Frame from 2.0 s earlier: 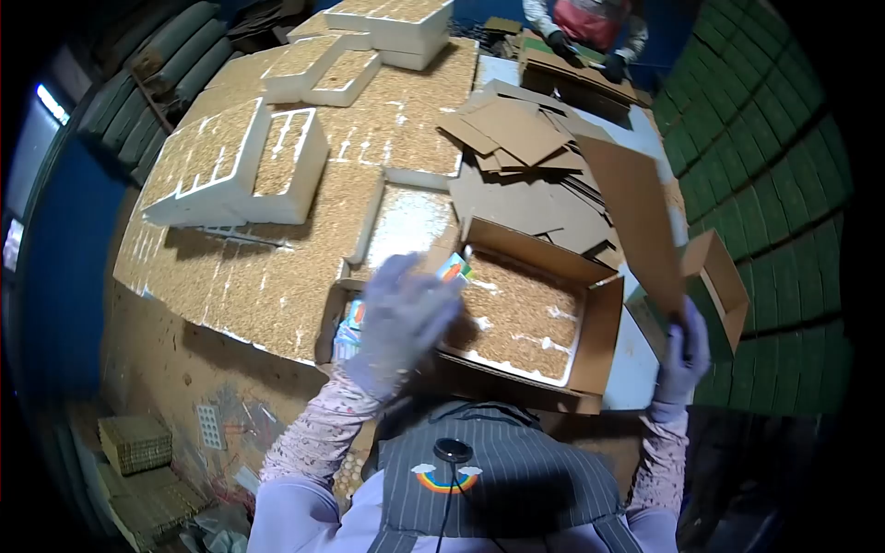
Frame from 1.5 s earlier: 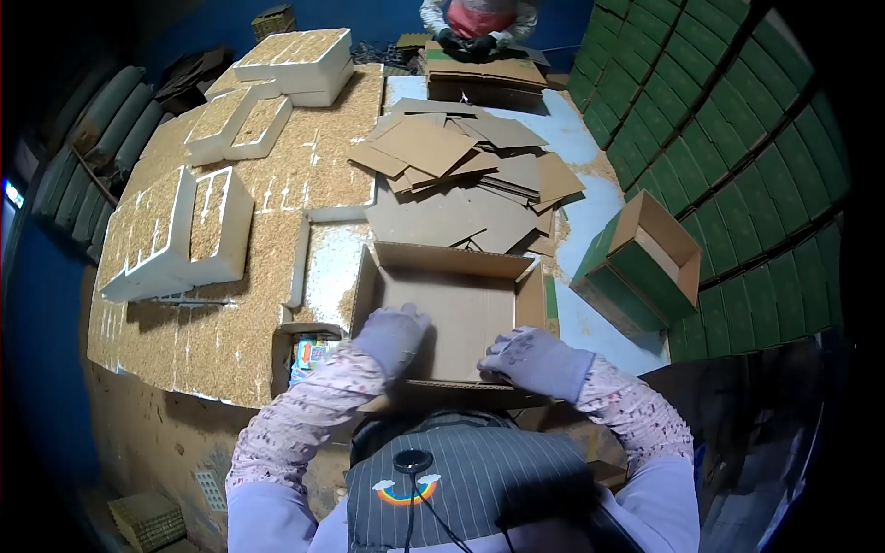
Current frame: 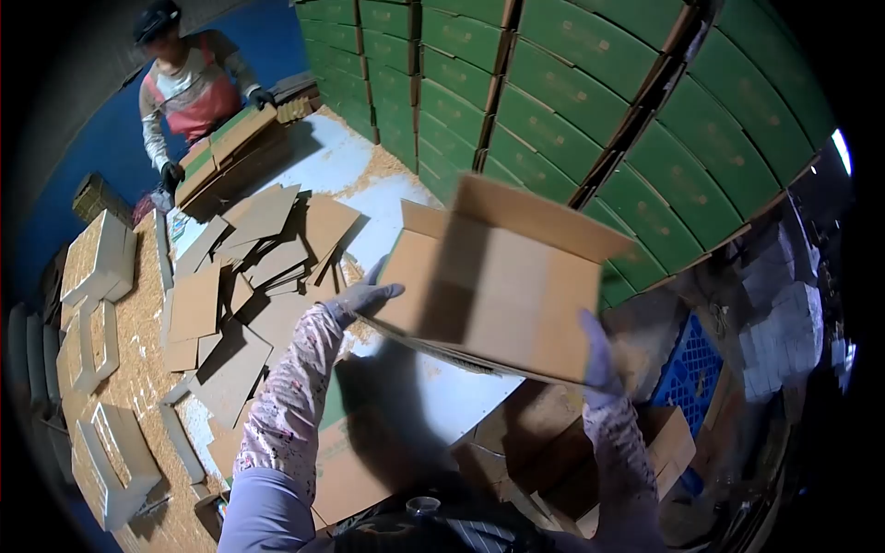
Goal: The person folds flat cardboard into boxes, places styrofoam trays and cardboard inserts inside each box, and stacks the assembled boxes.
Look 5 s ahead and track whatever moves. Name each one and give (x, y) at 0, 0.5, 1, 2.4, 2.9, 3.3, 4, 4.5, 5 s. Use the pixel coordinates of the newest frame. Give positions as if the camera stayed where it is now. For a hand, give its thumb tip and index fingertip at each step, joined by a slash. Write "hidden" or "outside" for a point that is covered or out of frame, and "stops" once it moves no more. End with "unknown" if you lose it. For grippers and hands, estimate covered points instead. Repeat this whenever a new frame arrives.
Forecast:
green and brown cardboard box: (512, 283) (431, 258) stops
green and brown cardboard box: (362, 449) (313, 453) (282, 482) (278, 482) (316, 442) (317, 450) (321, 477) (268, 494) (246, 511)
styrofoam tray filled with husks: (94, 470) (94, 470) (94, 470) (94, 470) (93, 475) (108, 481) (209, 452) (266, 498) (247, 511)
cardboard insert sheet: (505, 297) (439, 259) stops
left hand: (402, 286)/(393, 256) (318, 406)/(290, 378) (289, 542)/(267, 516) (274, 545)/(254, 523) (117, 504)/(128, 510) (110, 511)/(130, 527) (190, 494)/(169, 457) (235, 513)/(215, 490) (197, 534)/(191, 525)
right hand: (583, 319)/(563, 309) (512, 375)/(508, 359) (386, 415)/(380, 387) (308, 455)/(309, 402) (315, 385)/(318, 385) (306, 405)/(310, 402) (277, 364)/(277, 371) (245, 377)/(257, 377) (221, 344)/(212, 341)

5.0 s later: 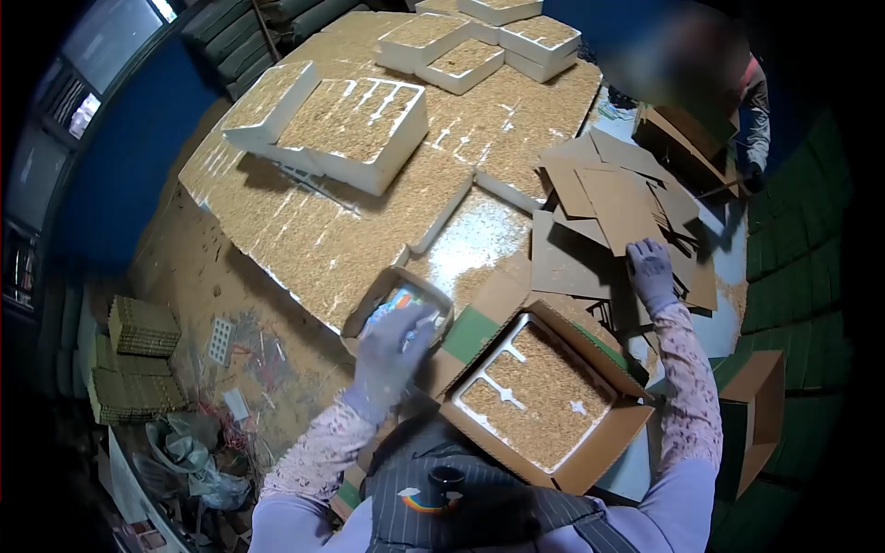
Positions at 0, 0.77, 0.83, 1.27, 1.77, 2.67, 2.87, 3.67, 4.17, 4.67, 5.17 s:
green and brown cardboard box: (542, 398) (542, 398) (542, 398) (557, 411) (551, 403) outside (757, 520) (769, 423) stops
green and brown cardboard box: (470, 332) (470, 332) (470, 332) (470, 332) (470, 332) (470, 332) (470, 332) (600, 420) (595, 424) (582, 447) (608, 443)
cardboard insert sheet: (622, 207) (744, 301) (662, 369) (549, 414) (542, 402) outside (732, 528) hidden hidden hidden hidden
small colorful leaflet: hidden (440, 261) (497, 315) hidden hidden hidden hidden hidden hidden hidden hidden
left hand: (432, 333)/(430, 313) (427, 278)/(436, 265) (474, 323)/(484, 307) (523, 394)/(540, 379) (500, 346)/(497, 320) (741, 409)/(736, 356) (736, 398)/(742, 365) (589, 472)/(614, 426) (569, 410)/(566, 390) (578, 425)/(618, 432) (524, 480)/(588, 434)
right hand: (632, 262)/(630, 249) (696, 446)/(720, 424) (664, 468)/(690, 450) (560, 483)/(555, 476) (593, 461)/(608, 433) outside outside/(715, 552) (626, 462)/(644, 449) (644, 455)/(668, 431) (558, 467)/(554, 454) (645, 432)/(650, 403)

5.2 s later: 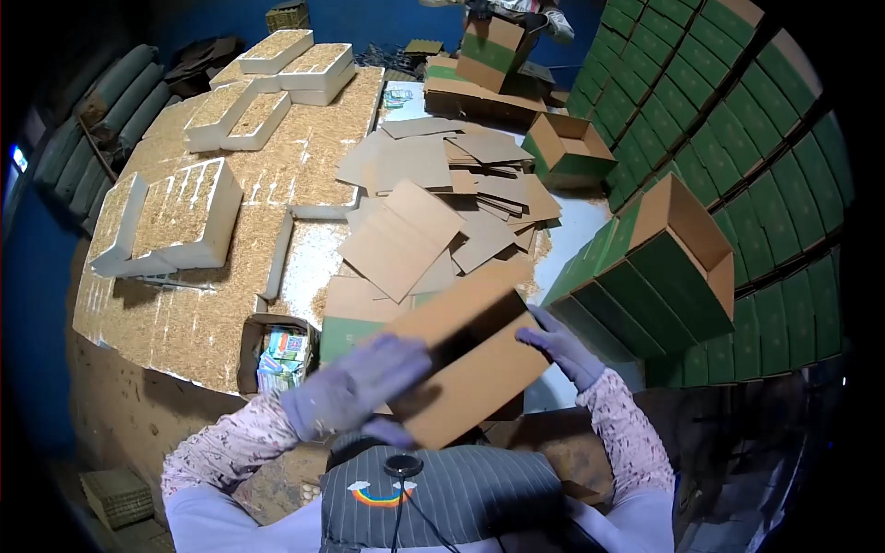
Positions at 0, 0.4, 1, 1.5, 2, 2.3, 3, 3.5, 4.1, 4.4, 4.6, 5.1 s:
green and brown cardboard box: (456, 353) (448, 345) (454, 346) (461, 352) (430, 360) (443, 354) (421, 351) (432, 352) (420, 353) (414, 353) (466, 360) (791, 358)
styrofoam tray filled with husks: (182, 207) (182, 207) (187, 205) (417, 214) (427, 351) (436, 352) (409, 350) hidden hidden hidden hidden hidden
cardboard insert sheet: (401, 239) (401, 239) (401, 239) (401, 239) (401, 239) (402, 235) (516, 230) (440, 355) (422, 355) (422, 355) (478, 370) (772, 395)
left hand: (409, 424)/(427, 353) (355, 319)/(349, 306) (174, 203)/(165, 248) (308, 225)/(314, 204) (367, 345)/(346, 304) (377, 347)/(353, 305) (281, 335)/(276, 333) (362, 336)/(361, 323) (340, 318)/(342, 308) (372, 343)/(358, 332) (417, 327)/(410, 311) (646, 242)/(643, 233)
right hand: (521, 331)/(520, 308) (530, 279)/(517, 283) (528, 297)/(512, 298) (539, 276)/(525, 275) (503, 287)/(493, 290) (459, 226)/(462, 207) (583, 305)/(578, 274) (484, 398)/(489, 385) (495, 377)/(492, 352) (461, 358)/(478, 342) (534, 388)/(541, 370) (771, 425)/(766, 406)

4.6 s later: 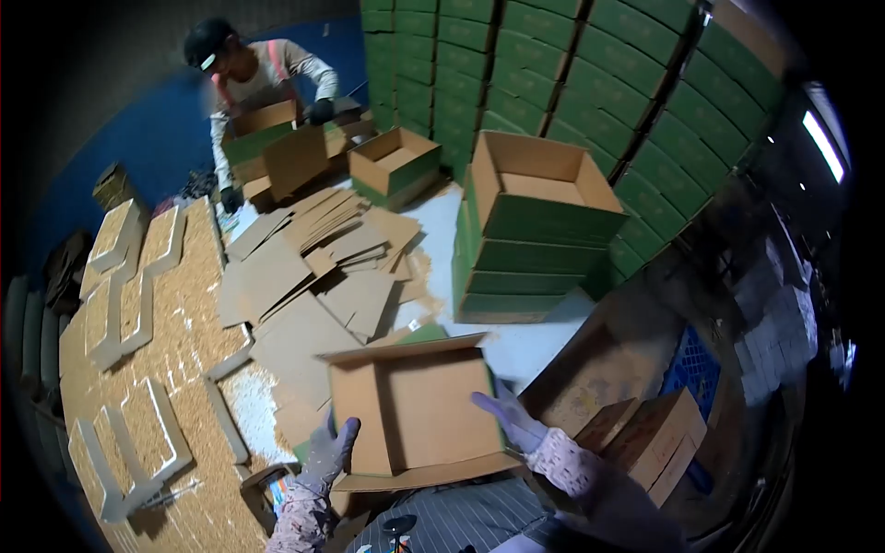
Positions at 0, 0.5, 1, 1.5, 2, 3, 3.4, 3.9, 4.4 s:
green and brown cardboard box: (415, 412) (700, 198) (536, 158) stops
green and brown cardboard box: (422, 336) (422, 336) (422, 336) (398, 410) (363, 416) (375, 416) (406, 395) (424, 383) (408, 397)
styrofoam tray filled with husks: (224, 525) (224, 525) (224, 525) (224, 525) (224, 525) (224, 525) (224, 525) (235, 525) (207, 509)
cardboard insert sheet: (436, 408) (707, 233) hidden hidden hidden hidden hidden hidden hidden
left hand: (356, 417)/(345, 405) (496, 206)/(491, 198) (434, 240)/(423, 231) (424, 459)/(402, 417) (300, 430)/(291, 404) (382, 495)/(362, 442) (299, 464)/(271, 454) (244, 548)/outside outside/(195, 547)
right hand: (483, 396)/(483, 373) (726, 254)/(709, 243) (603, 241)/(589, 238) (493, 344)/(486, 331) (447, 390)/(437, 379) (428, 348)/(416, 331) (417, 312)/(409, 320) (430, 303)/(420, 306) (416, 320)/(408, 329)

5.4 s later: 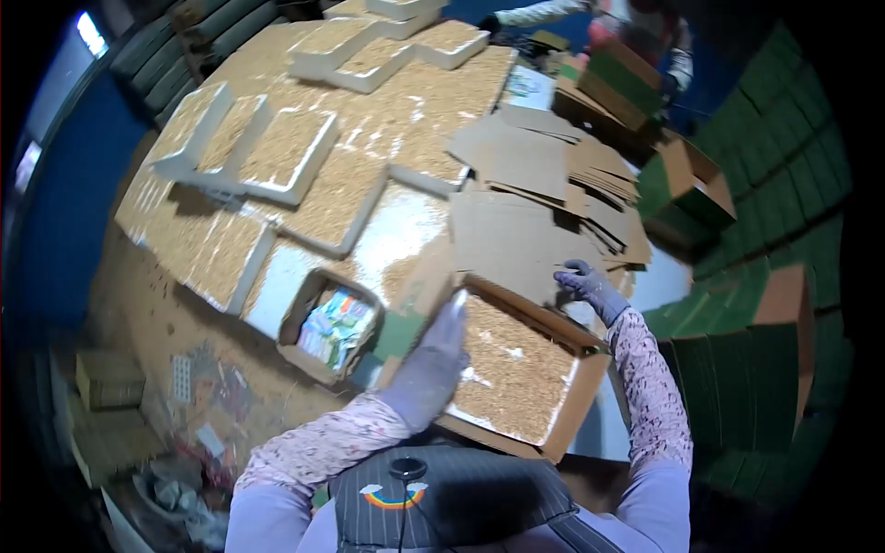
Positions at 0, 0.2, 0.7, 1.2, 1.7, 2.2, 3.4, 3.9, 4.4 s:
green and brown cardboard box: (514, 371) (502, 366) (502, 366) (502, 366) (506, 374) (498, 365) (807, 345) (790, 335) (790, 335)
green and brown cardboard box: (401, 329) (401, 329) (401, 329) (401, 329) (401, 329) (401, 329) (401, 329) (486, 344) (422, 308)
cardboard insert sheet: (512, 242) (511, 241) (636, 291) (699, 367) (516, 381) (514, 376) hidden hidden hidden
small colorful leaflet: hidden hidden (354, 326) (391, 294) hidden hidden hidden hidden hidden
left hand: (466, 357)/(462, 311) (385, 327)/(379, 313) (361, 313)/(349, 308) (396, 309)/(384, 298) (466, 385)/(474, 372) (457, 350)/(431, 314) (761, 288)/(747, 306) (426, 362)/(421, 323) (369, 372)/(398, 341)
right hand: (558, 280)/(565, 271) (539, 265)/(549, 259) (668, 346)/(676, 331) (669, 439)/(685, 430) (507, 433)/(500, 423) (538, 393)/(542, 374) (775, 443)/(772, 431) (548, 384)/(554, 373) (573, 375)/(579, 364)

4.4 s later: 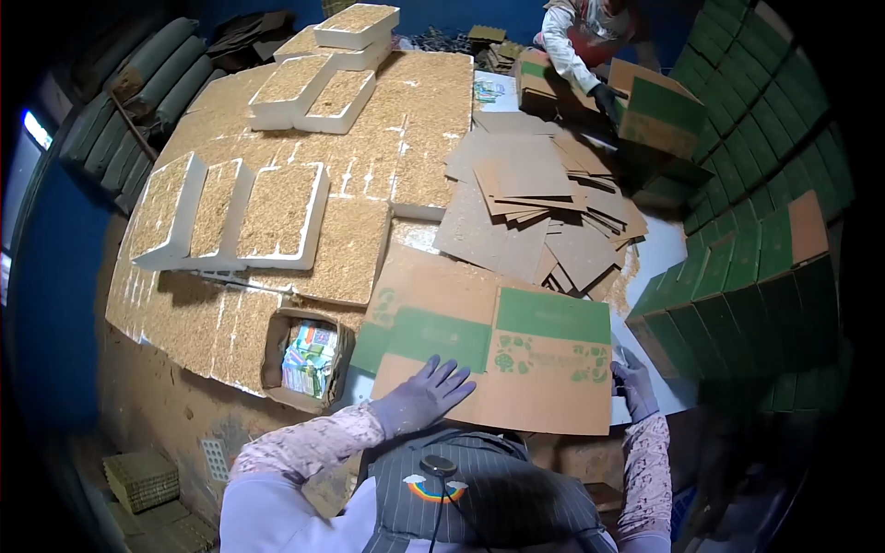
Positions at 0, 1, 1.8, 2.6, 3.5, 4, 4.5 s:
green and brown cardboard box: (491, 346) (540, 336) (516, 366) (526, 333) (546, 326) (523, 320) (511, 373)
styrofoam tray filled with husks: (422, 180) (422, 180) (422, 180) (422, 180) (423, 159) (440, 163) (508, 351)
left hand: (449, 417)/(470, 381) (523, 303)/(543, 256) (474, 392)/(453, 324) (434, 216)/(436, 225) (424, 165)/(385, 189) (364, 160)/(379, 171) (462, 347)/(430, 291)
right hand: (621, 359)/(622, 347) (601, 379)/(579, 361) (587, 367)/(568, 313) (610, 310)/(601, 309) (630, 328)/(620, 327) (591, 266)/(582, 268) (581, 284)/(566, 286)

